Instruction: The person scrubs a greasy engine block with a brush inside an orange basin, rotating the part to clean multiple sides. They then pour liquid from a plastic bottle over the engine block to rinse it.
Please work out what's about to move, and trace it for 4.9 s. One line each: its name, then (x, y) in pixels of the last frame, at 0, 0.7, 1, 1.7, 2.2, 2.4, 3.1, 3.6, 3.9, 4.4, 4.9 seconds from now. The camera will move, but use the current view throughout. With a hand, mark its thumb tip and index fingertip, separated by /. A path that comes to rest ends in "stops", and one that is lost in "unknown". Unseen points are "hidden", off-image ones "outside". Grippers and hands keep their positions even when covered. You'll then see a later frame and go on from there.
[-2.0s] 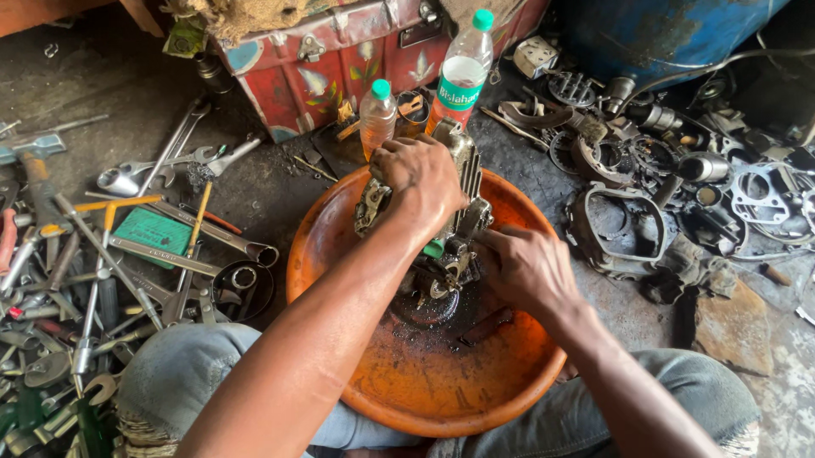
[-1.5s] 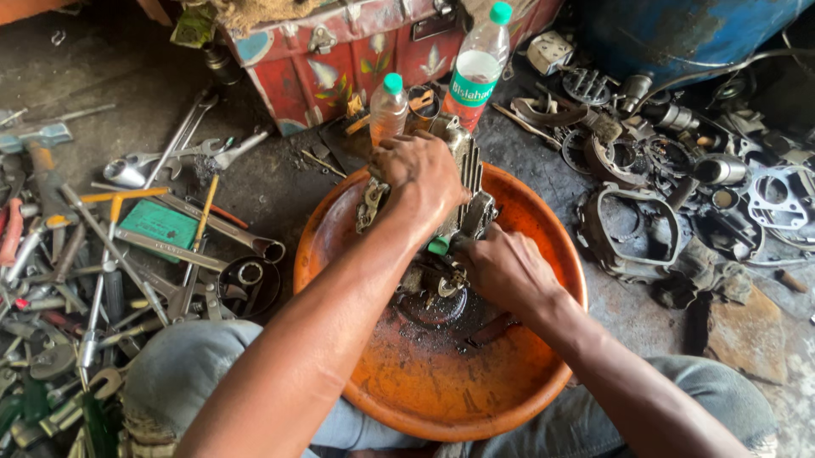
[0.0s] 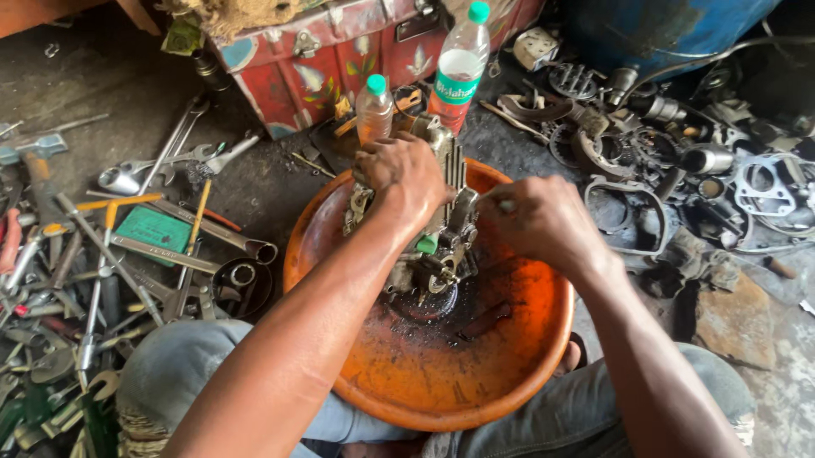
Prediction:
greasy metal engine casing: (420, 211) (422, 210) (424, 211) (424, 210) (422, 210) (425, 210) (425, 210) (447, 205) (438, 234) (410, 267) (406, 266)
small dark scrubbing brush: (499, 206) (468, 229) (474, 224) (492, 214) (465, 236) (481, 221) (469, 247) (482, 238) (521, 227) (485, 282) (450, 289)
left hand: (443, 170)/(393, 126) (458, 197)/(393, 129) (459, 198)/(390, 129) (458, 195)/(390, 131) (456, 196)/(390, 131) (458, 196)/(393, 129) (450, 219)/(413, 179) (451, 189)/(410, 174) (456, 177)/(454, 207) (434, 201)/(406, 201) (427, 198)/(395, 208)
right hand: (489, 211)/(490, 203) (460, 222)/(471, 219) (461, 222)/(477, 236) (482, 210)/(488, 209) (467, 231)/(465, 225) (472, 222)/(481, 217) (470, 247)/(466, 238) (480, 245)/(473, 232) (499, 234)/(506, 225) (470, 293)/(465, 284) (456, 297)/(456, 307)

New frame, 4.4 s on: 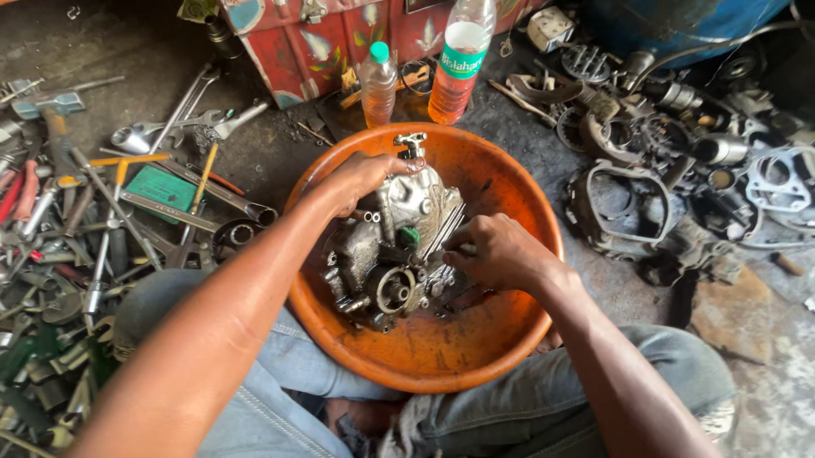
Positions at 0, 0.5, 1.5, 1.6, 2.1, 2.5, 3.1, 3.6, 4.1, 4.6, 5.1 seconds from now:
small dark scrubbing brush: (461, 249) (426, 255) (426, 254) (447, 238) (439, 247) (426, 259) (424, 254) (408, 258) (439, 245) (405, 255) (410, 255)
left hand: (418, 170)/(395, 172) (413, 168)/(384, 179) (409, 169)/(387, 178) (407, 168)/(383, 177) (407, 169)/(377, 174) (411, 169)/(380, 176) (404, 171)/(382, 176) (407, 167)/(380, 178) (405, 169)/(382, 182) (390, 174)/(364, 180) (389, 173)/(364, 194)
right hand: (445, 259)/(442, 251) (431, 263)/(431, 273) (426, 263)/(422, 256) (434, 254)/(427, 248) (437, 254)/(435, 253) (440, 260)/(441, 254) (444, 250)/(435, 231) (432, 258)/(425, 249) (435, 254)/(434, 240) (428, 255)/(421, 251) (422, 264)/(427, 260)

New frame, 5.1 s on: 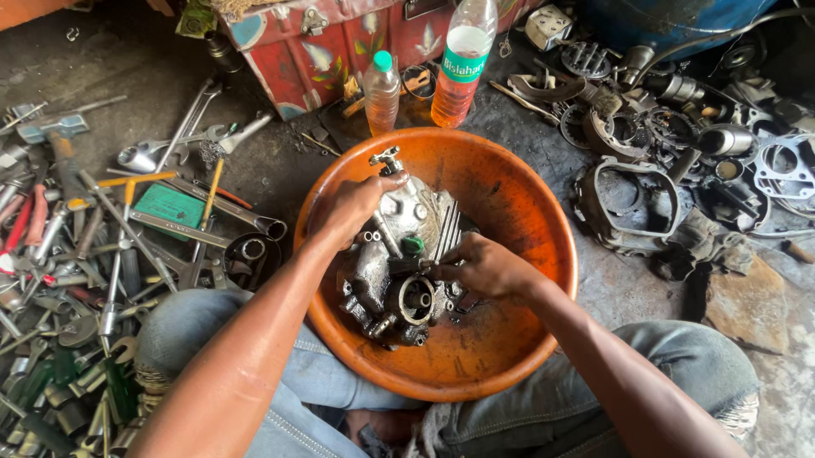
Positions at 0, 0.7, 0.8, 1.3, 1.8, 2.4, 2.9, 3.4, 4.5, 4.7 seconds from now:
greasy metal engine casing: (400, 248) (401, 251) (402, 249) (402, 250) (403, 251) (400, 249) (379, 252) (371, 260) (360, 256) (357, 257)
small dark scrubbing brush: (423, 266) (423, 270) (449, 256) (425, 271) (427, 270) (467, 239) (469, 241) (461, 244) (393, 243) (387, 251)
left hand: (398, 185)/(373, 206) (411, 183)/(381, 196) (409, 182)/(376, 194) (407, 188)/(380, 201) (412, 182)/(375, 199) (389, 219)/(343, 186) (378, 194)/(357, 184) (386, 205)/(382, 191) (386, 203)/(375, 199) (386, 205)/(378, 210)
right hand: (435, 274)/(439, 270) (438, 273)/(426, 268) (445, 263)/(437, 258) (439, 262)/(434, 264) (447, 263)/(448, 259) (462, 247)/(464, 241) (483, 237)/(485, 238) (474, 264)/(469, 239) (411, 268)/(402, 252) (414, 281)/(399, 269)

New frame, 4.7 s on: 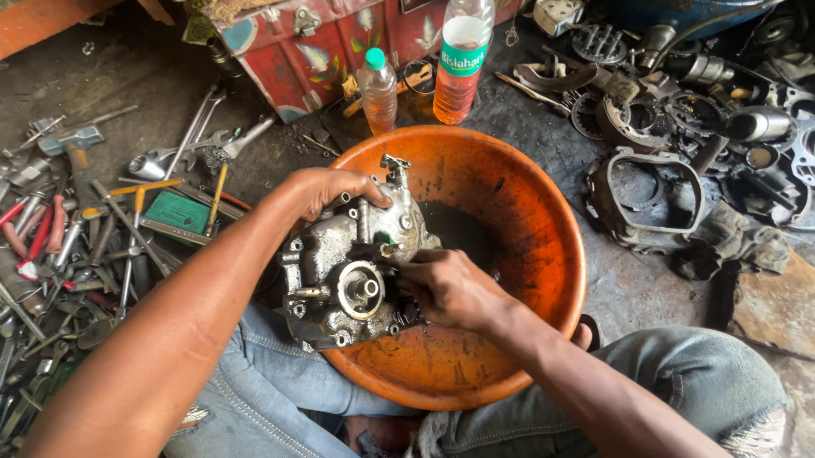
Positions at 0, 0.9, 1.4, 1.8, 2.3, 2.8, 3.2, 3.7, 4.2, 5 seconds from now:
small dark scrubbing brush: (385, 256) (380, 254) (382, 258) (386, 254) (391, 258) (385, 260) (416, 277) (420, 288) (421, 281) (468, 237)
right hand: (414, 287)/(398, 275) (405, 280)/(388, 267) (401, 282)/(385, 272) (432, 277)/(401, 264) (407, 276)/(392, 263) (403, 280)/(393, 265) (433, 278)/(422, 268) (446, 290)/(418, 283) (446, 287)/(419, 278) (482, 235)/(487, 231)

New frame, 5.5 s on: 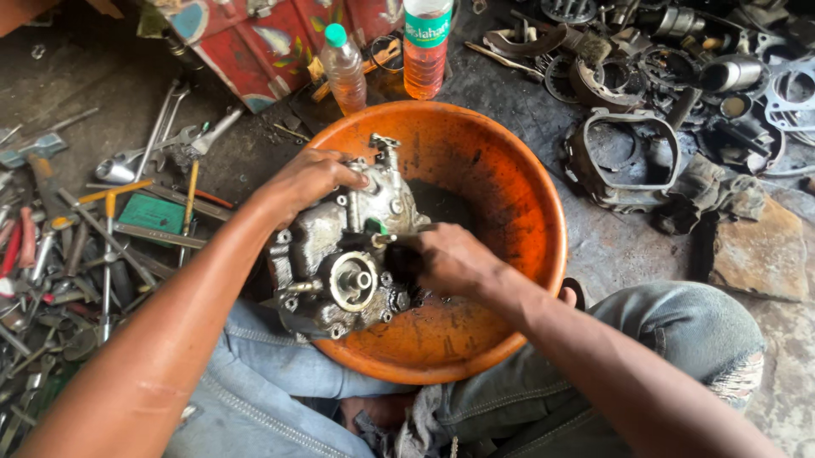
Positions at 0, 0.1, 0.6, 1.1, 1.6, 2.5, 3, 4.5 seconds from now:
small dark scrubbing brush: (405, 257) (418, 256) (411, 263) (453, 218) (431, 216) (331, 234) (339, 239) (354, 227)
left hand: (364, 184)/(348, 165) (359, 190)/(349, 188) (357, 184)/(356, 183) (351, 182)/(357, 190) (345, 175)/(359, 186) (344, 184)/(346, 179) stops
right hand: (402, 261)/(398, 257) (436, 261)/(409, 246) (425, 278)/(410, 259) (464, 208)/(465, 201) (434, 225)/(425, 203) (338, 250)/(319, 236) (347, 257)/(331, 248) (359, 249)/(342, 234)

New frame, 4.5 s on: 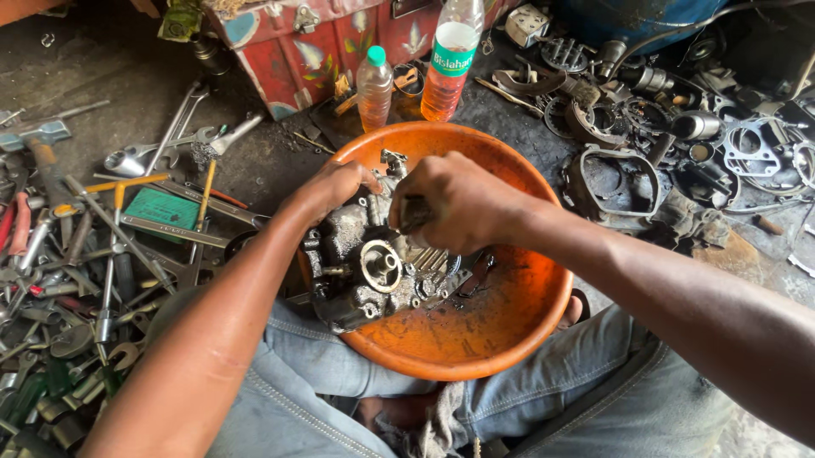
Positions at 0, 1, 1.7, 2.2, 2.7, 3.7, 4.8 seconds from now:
greasy metal engine casing: (382, 248) (378, 248) (383, 234) (400, 241) (402, 245) (422, 242) (420, 243)
small dark scrubbing brush: (413, 215) (407, 238) (459, 212) (455, 203) (446, 210) (472, 210) (394, 234)
left hand: (376, 186)/(374, 185) (377, 185)/(382, 190) (381, 187)/(357, 173) (425, 186)/(419, 183) (392, 191)/(393, 192) (388, 223)/(396, 191) (366, 217)/(391, 199)
right hand: (417, 234)/(401, 221) (411, 251)/(402, 241) (448, 229)/(449, 203) (443, 213)/(440, 202) (450, 215)/(442, 200) (471, 223)/(470, 199) (394, 236)/(385, 221)

